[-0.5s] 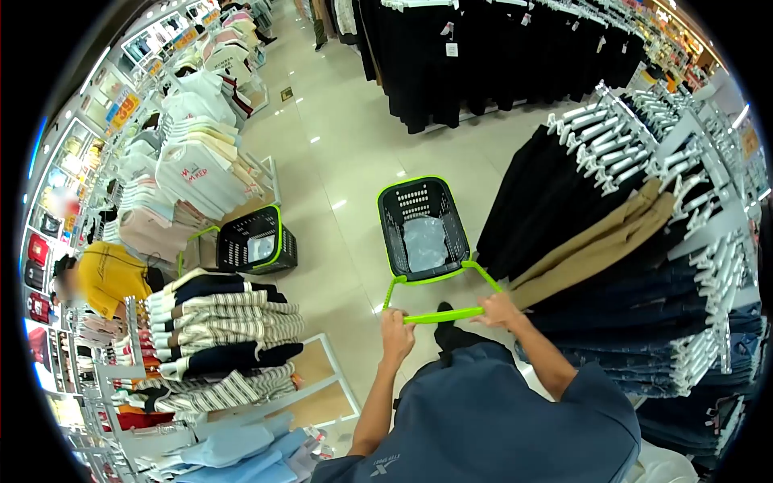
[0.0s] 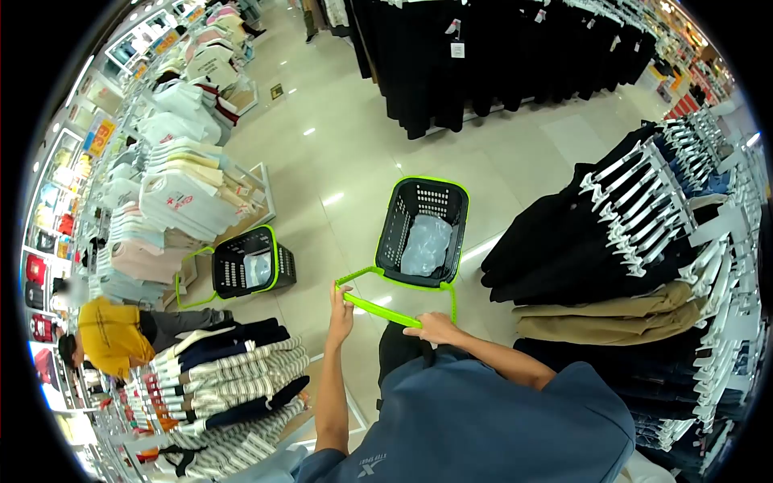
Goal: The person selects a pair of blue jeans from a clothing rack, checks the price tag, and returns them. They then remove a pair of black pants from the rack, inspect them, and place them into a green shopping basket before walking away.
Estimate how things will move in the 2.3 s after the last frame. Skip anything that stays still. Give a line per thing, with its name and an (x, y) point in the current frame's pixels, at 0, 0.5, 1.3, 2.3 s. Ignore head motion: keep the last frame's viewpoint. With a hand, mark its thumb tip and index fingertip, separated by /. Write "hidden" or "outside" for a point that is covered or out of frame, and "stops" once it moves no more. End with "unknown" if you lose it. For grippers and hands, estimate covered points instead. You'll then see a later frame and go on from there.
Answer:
black shopping basket with green handle: (422, 237) (401, 202) (445, 166) (486, 102)
left hand: (348, 301)/(348, 289) (355, 188)/(359, 182) (392, 143)/(394, 133) (429, 97)/(436, 92)
right hand: (406, 332)/(421, 329) (387, 233)/(400, 239) (406, 180)/(415, 187) (425, 124)/(431, 138)

